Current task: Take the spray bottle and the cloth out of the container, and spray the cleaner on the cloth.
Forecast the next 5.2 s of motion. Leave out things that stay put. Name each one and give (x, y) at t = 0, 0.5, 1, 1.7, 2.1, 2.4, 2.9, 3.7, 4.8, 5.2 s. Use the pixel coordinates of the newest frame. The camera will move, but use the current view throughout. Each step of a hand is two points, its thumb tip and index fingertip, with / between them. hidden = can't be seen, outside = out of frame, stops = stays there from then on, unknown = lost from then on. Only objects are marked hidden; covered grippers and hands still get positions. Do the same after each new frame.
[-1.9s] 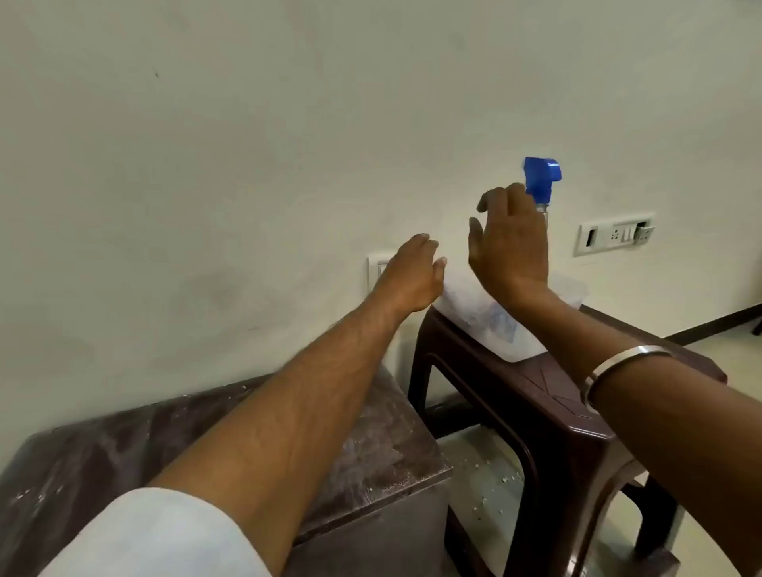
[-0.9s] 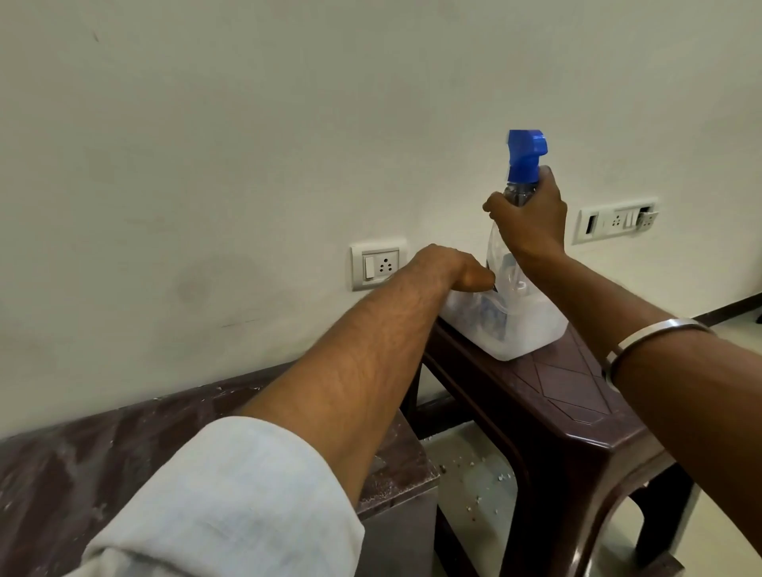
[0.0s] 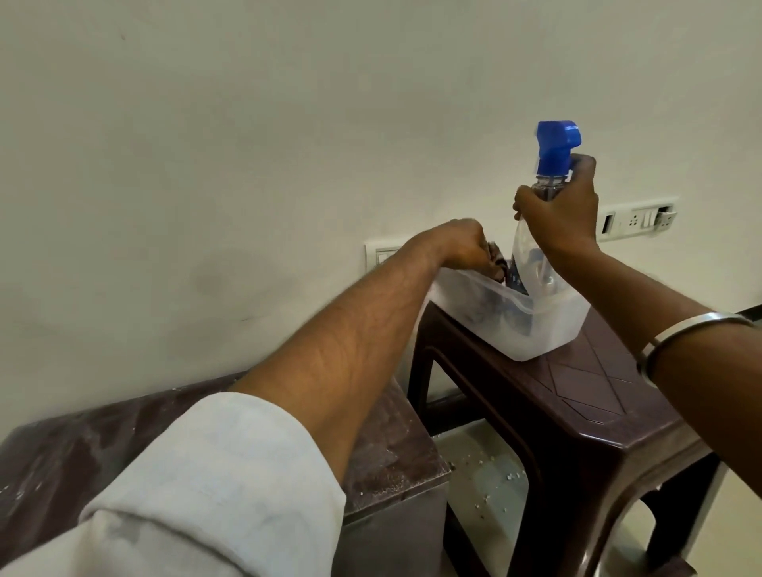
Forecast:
clear spray bottle with blue trigger head: (539, 238) (546, 222) (558, 212) (546, 143) (457, 136) (390, 231) (329, 295) (311, 341) (309, 359) (340, 351)
maroon and white checkered cloth: (494, 268) (492, 242) (483, 222) (414, 195) (348, 207) (284, 238) (243, 231) (225, 234) (203, 217) (217, 222)
left hand: (499, 271)/(484, 268) (505, 264)/(488, 213) (468, 221)/(470, 180) (409, 192)/(404, 156) (345, 171)/(313, 170) (265, 198)/(269, 184) (235, 250)/(237, 179) (249, 251)/(227, 182) (225, 239)/(191, 169) (217, 247)/(186, 171)
right hand: (521, 191)/(554, 159) (522, 173)/(542, 148) (532, 162)/(556, 135) (516, 77)/(543, 45) (417, 54)/(440, 21) (338, 155)/(354, 124) (273, 204)/(284, 201) (245, 243)/(256, 257) (234, 268)/(244, 279) (276, 252)/(286, 264)

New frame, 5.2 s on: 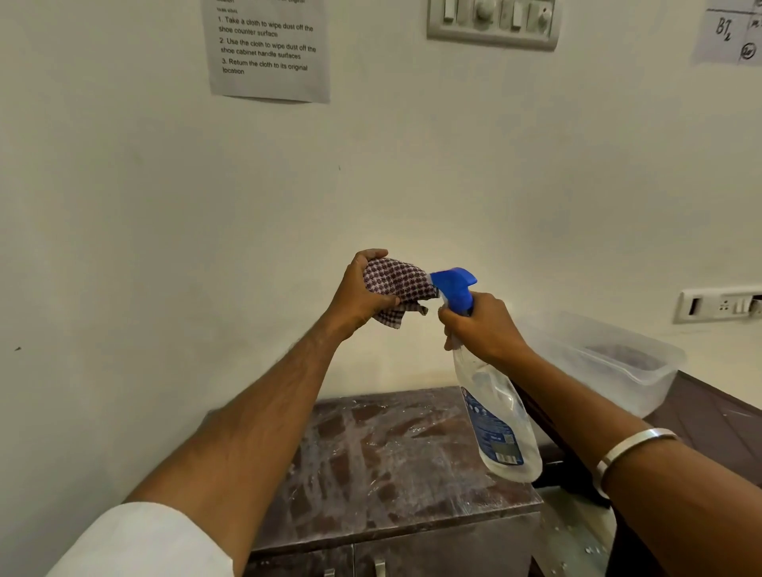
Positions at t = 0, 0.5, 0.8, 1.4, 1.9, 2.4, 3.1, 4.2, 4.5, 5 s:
clear spray bottle with blue trigger head: (483, 378) (458, 367) (465, 368) (486, 348) (523, 300) (598, 262) (632, 288) (630, 321) (633, 328) (633, 328)
maroon and white checkered cloth: (399, 287) (393, 296) (398, 299) (416, 291) (470, 282) (530, 272) (570, 291) (572, 297) (568, 293) (534, 300)
left hand: (398, 302)/(384, 254) (408, 310)/(393, 265) (405, 312)/(393, 267) (417, 303)/(407, 258) (472, 293)/(460, 249) (524, 287)/(518, 240) (567, 302)/(558, 259) (567, 308)/(558, 263) (561, 306)/(555, 259) (535, 317)/(521, 255)
right hand: (441, 310)/(444, 318) (415, 301)/(418, 308) (420, 301)/(425, 309) (448, 286)/(454, 290) (499, 234)/(515, 249) (583, 200)/(595, 208) (611, 239)/(623, 246) (610, 279)/(673, 266) (624, 264)/(716, 250) (566, 281)/(580, 263)

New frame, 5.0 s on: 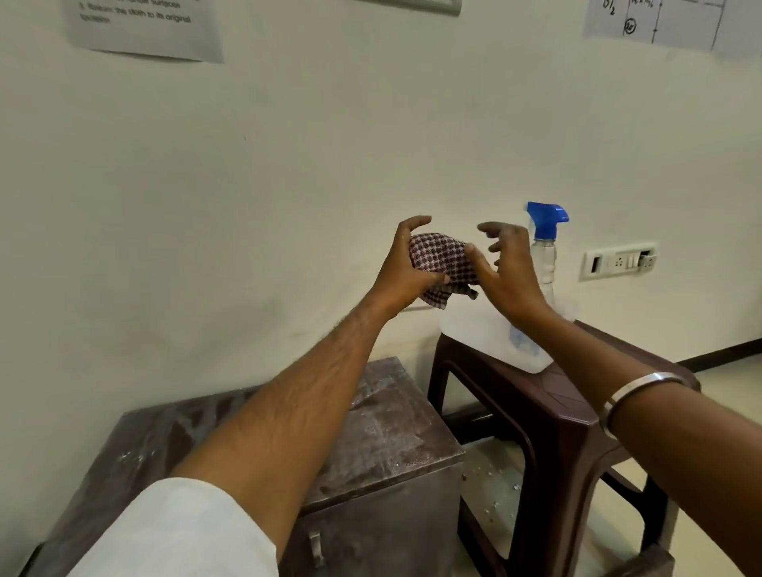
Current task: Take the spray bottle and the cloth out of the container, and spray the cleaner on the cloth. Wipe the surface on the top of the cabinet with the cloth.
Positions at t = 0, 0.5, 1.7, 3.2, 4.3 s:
maroon and white checkered cloth: (443, 265) (361, 308) (338, 363) (366, 362) (376, 362)
left hand: (444, 282)/(429, 222) (355, 325)/(353, 269) (323, 374)/(308, 341) (344, 384)/(333, 368) (333, 386)/(323, 370)
right hand: (469, 245)/(483, 227) (376, 279)/(365, 306) (324, 355)/(336, 346) (358, 366)/(363, 349) (373, 370)/(371, 355)

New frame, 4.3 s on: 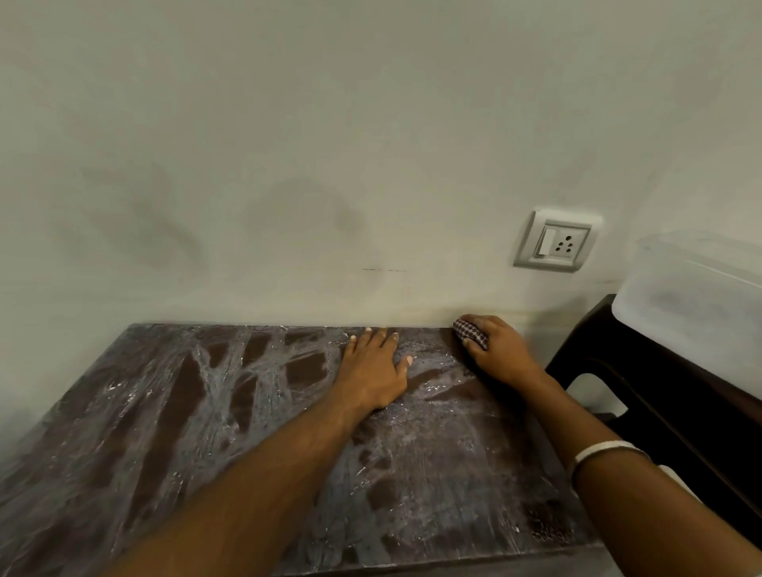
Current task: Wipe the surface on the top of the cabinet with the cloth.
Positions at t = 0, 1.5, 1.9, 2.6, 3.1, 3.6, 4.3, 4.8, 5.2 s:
maroon and white checkered cloth: (472, 332) (477, 345) (479, 356) (480, 363) (489, 366) (499, 389) (496, 394) (506, 417) (501, 422)
left hand: (409, 354)/(395, 326) (396, 360)/(384, 332) (398, 365)/(383, 337) (398, 378)/(382, 348) (396, 386)/(380, 354) (399, 396)/(384, 360) (399, 404)/(384, 367) (407, 413)/(390, 374) (403, 417)/(388, 376)
right hand: (466, 342)/(465, 320) (472, 353)/(468, 326) (473, 365)/(468, 336) (486, 382)/(471, 337) (477, 374)/(482, 356) (489, 404)/(486, 378) (479, 405)/(483, 379) (490, 436)/(484, 402) (483, 440)/(479, 403)

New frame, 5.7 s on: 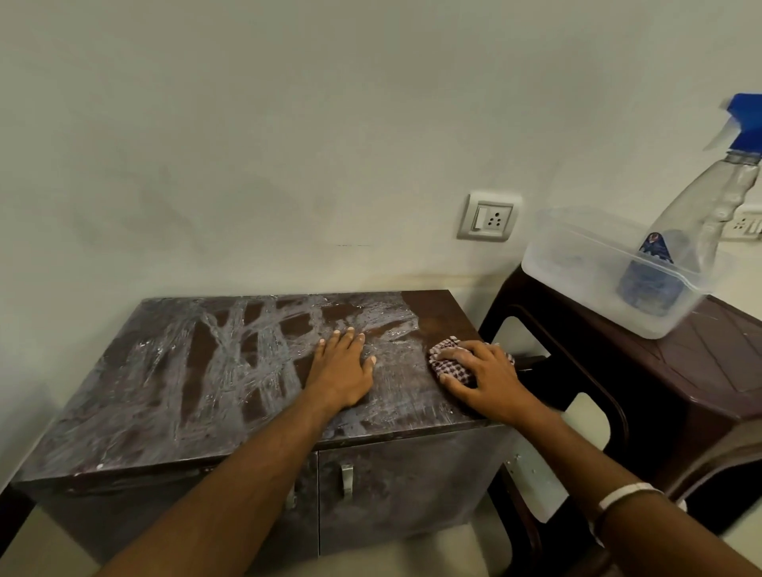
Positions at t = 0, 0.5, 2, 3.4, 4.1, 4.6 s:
maroon and white checkered cloth: (456, 362) (462, 364) (472, 392) (481, 399) (443, 404) (417, 395)
left hand: (372, 353)/(361, 327) (375, 354)/(361, 329) (373, 372)/(360, 344) (362, 381)/(349, 352) (357, 387)/(345, 356) (353, 388)/(341, 357)
right hand: (443, 375)/(441, 352) (447, 376)/(447, 354) (459, 410)/(455, 382) (461, 409)/(466, 384) (425, 418)/(428, 390) (398, 406)/(403, 380)

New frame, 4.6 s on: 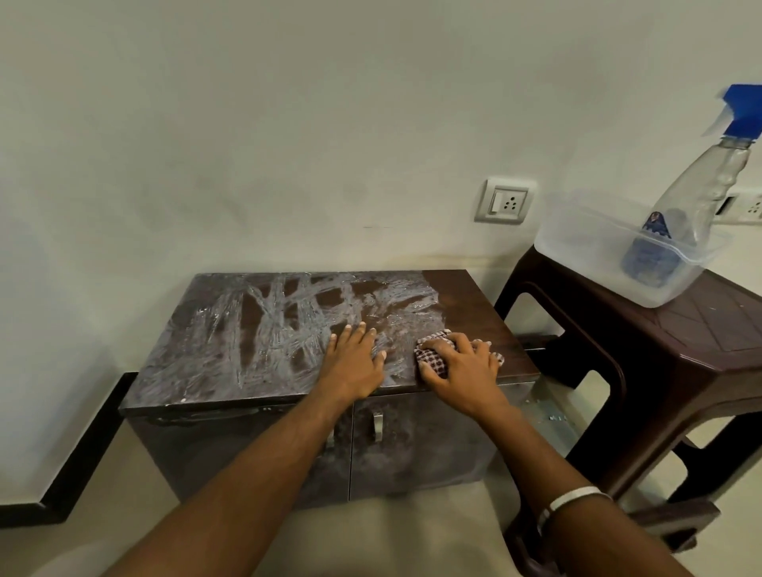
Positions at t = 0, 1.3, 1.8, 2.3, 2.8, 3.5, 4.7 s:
maroon and white checkered cloth: (438, 356) (427, 346) (424, 341) (427, 336) (427, 324) (416, 323) (412, 311)
left hand: (382, 349)/(371, 323) (381, 341)/(370, 316) (380, 340)/(371, 315) (380, 335)/(371, 312) (378, 333)/(370, 309) (378, 326)/(369, 304) (373, 316)/(364, 294)
right hand: (421, 364)/(426, 344) (422, 360)/(412, 334) (412, 351)/(412, 328) (416, 347)/(417, 324) (416, 332)/(422, 314) (407, 330)/(410, 312) (402, 318)/(407, 302)

